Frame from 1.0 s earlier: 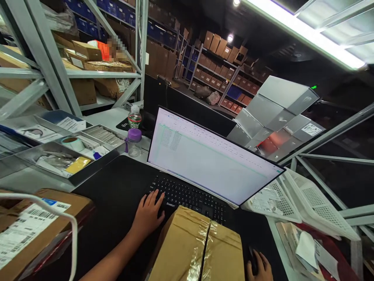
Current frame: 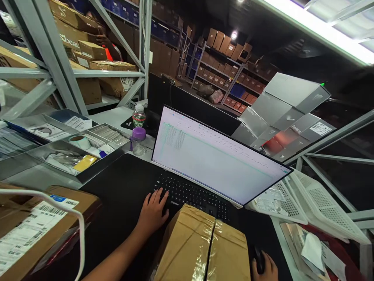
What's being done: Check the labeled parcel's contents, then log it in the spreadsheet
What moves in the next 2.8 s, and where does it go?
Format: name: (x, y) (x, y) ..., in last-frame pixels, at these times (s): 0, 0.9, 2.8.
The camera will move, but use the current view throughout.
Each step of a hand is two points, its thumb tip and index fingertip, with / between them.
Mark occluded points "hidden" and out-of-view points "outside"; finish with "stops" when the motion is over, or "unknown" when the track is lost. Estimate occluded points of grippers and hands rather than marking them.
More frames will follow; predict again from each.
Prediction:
black computer mouse: (259, 260) (261, 260) (261, 271)

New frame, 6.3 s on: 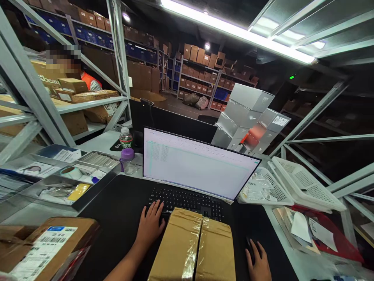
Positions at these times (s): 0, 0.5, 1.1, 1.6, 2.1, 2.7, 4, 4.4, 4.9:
right hand: (247, 249)/(249, 241) (252, 246)/(256, 240) (254, 247)/(255, 239) (254, 247)/(254, 239) (252, 249)/(255, 242) (252, 250)/(260, 241) (251, 255)/(254, 245) stops

